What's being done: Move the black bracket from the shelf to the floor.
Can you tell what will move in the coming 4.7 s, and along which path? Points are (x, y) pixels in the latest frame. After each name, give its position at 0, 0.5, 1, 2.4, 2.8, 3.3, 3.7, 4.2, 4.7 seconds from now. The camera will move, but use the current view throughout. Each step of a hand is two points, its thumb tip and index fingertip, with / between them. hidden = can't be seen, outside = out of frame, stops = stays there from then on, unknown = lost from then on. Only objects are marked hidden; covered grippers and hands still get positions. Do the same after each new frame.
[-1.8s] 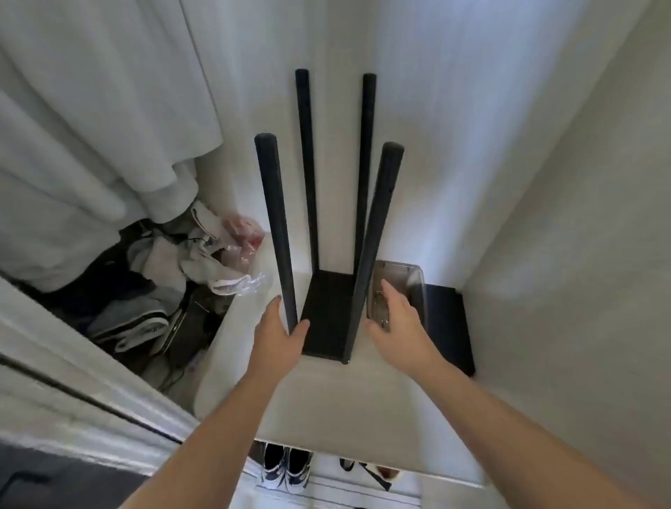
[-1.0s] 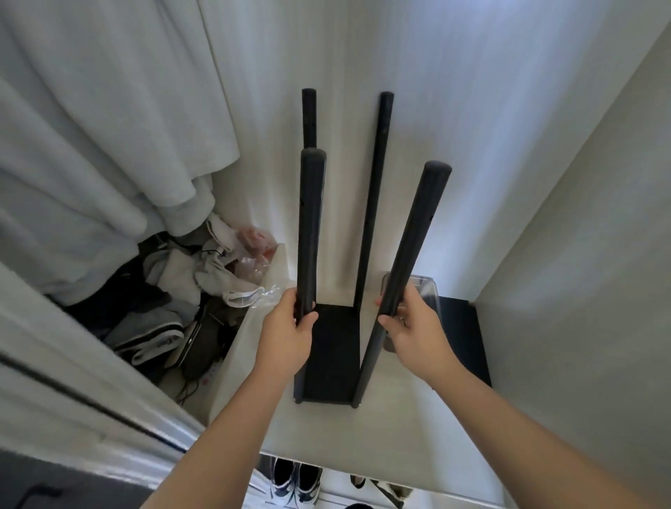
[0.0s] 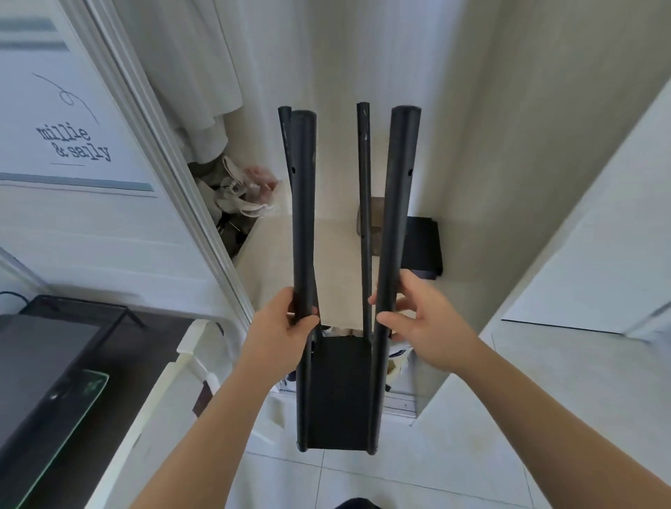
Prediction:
black four-legged bracket frame: (339, 383) outside outside hidden outside outside outside outside outside
left hand: (314, 311)/(309, 297) (285, 416)/(286, 399) outside/(425, 468) unknown
right hand: (379, 311)/(372, 285) (355, 473)/(351, 443) outside unknown

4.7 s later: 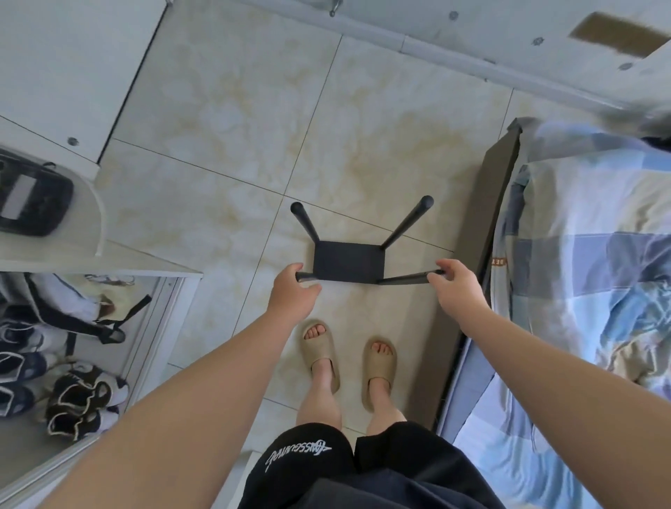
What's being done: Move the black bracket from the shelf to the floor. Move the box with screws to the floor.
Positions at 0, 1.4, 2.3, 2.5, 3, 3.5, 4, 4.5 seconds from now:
translucent plastic box with screws: outside outside outside outside outside outside outside (99, 383)
left hand: (316, 281)/(301, 262) outside outside outside outside outside outside outside
right hand: (433, 271)/(437, 259) outside outside outside outside outside outside (146, 371)/(145, 362)

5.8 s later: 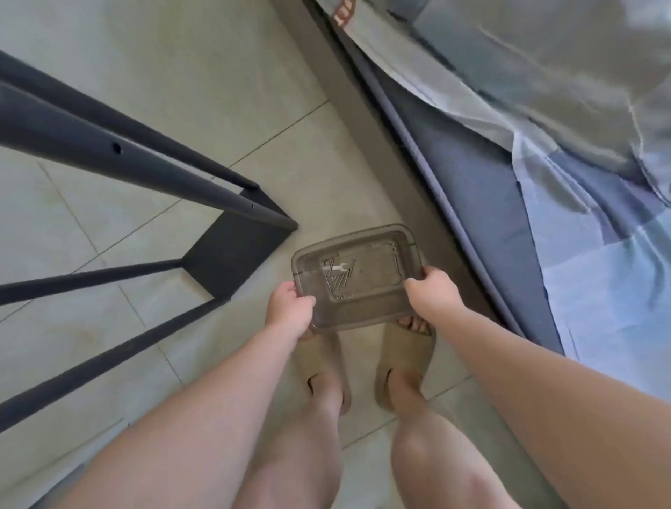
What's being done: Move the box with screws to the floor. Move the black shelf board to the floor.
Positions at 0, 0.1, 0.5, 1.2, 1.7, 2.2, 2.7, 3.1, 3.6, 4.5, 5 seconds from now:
translucent plastic box with screws: (359, 278) (354, 270) (354, 256) (344, 262) stops
left hand: (309, 305)/(310, 289) (310, 291)/(314, 278) (317, 267)/(316, 254) outside/(205, 378) unknown
right hand: (412, 280)/(414, 277) (402, 275)/(405, 274) (392, 267)/(404, 259) (481, 481)/(441, 315) unknown

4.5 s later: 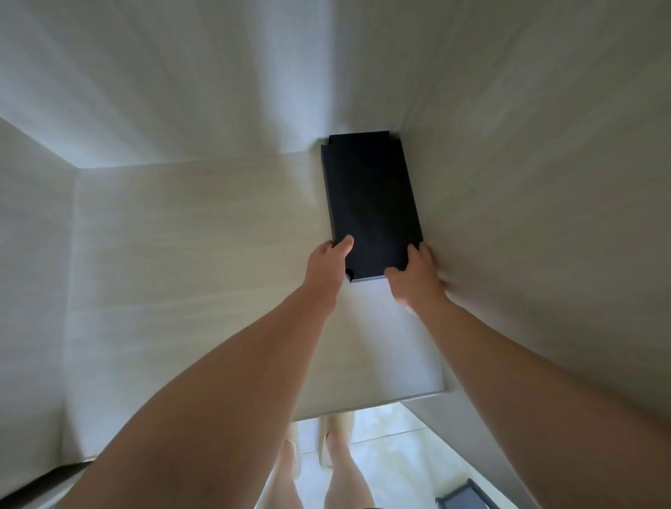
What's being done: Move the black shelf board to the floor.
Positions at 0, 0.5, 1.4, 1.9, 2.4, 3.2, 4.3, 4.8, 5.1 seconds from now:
black notched shelf board: (371, 205) (372, 216) (320, 400) outside outside outside outside outside outside
left hand: (351, 238)/(346, 251) (356, 262)/(349, 264) (262, 485)/(274, 474) outside outside outside outside outside unknown
right hand: (392, 267)/(413, 243) (395, 275)/(417, 255) (382, 488)/(366, 477) outside outside outside outside outside outside

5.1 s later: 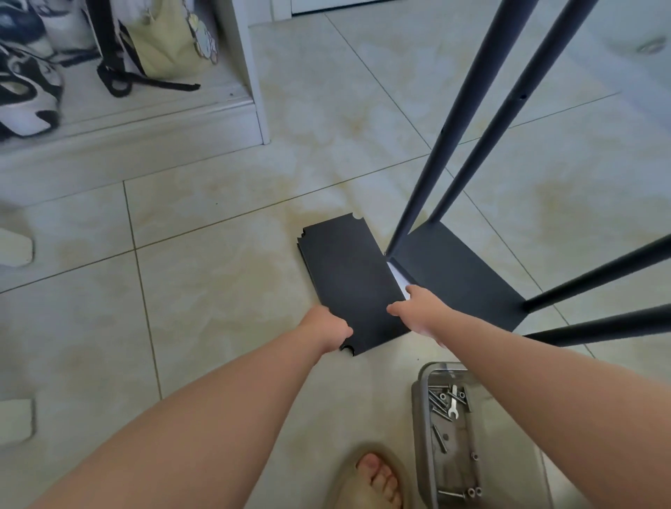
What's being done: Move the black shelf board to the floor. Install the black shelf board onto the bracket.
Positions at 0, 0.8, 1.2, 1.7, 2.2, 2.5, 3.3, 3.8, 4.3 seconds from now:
black four-legged bracket frame: (456, 275) (456, 275) (443, 279) (453, 263) (348, 214) (230, 301) (248, 317) (325, 272) (378, 251)
black notched shelf board: (353, 281) (362, 296) stops
right hand: (395, 305)/(405, 293) outside outside outside unknown

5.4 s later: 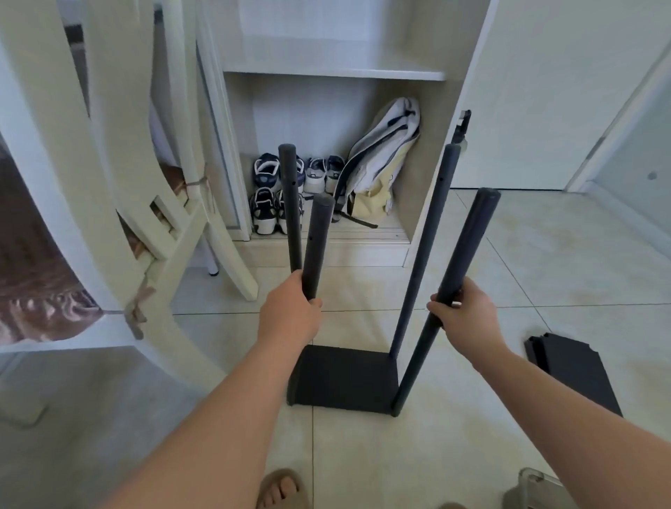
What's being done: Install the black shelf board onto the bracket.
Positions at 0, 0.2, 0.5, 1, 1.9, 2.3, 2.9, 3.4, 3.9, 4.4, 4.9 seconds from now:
black four-legged bracket frame: (345, 377) (345, 373) (349, 371) (357, 365) stops
black notched shelf board: (578, 373) (578, 373) (578, 373) (578, 373) (577, 385) (583, 377) outside outside (565, 23) (438, 118) (410, 150)
left hand: (316, 294)/(306, 273) (324, 295)/(313, 273) (339, 296)/(327, 279) (445, 405)/(423, 397) (566, 417)/(568, 413) (561, 382)/(548, 374) outside/(667, 260) outside outside (404, 184)/(390, 199) (376, 177)/(373, 183)
right hand: (434, 301)/(440, 295) (433, 299)/(442, 291) (451, 299)/(457, 294) (556, 369)/(563, 346) (597, 418)/(611, 418) (605, 402)/(613, 403) outside outside outside (491, 157)/(484, 154) (458, 174)/(445, 179)

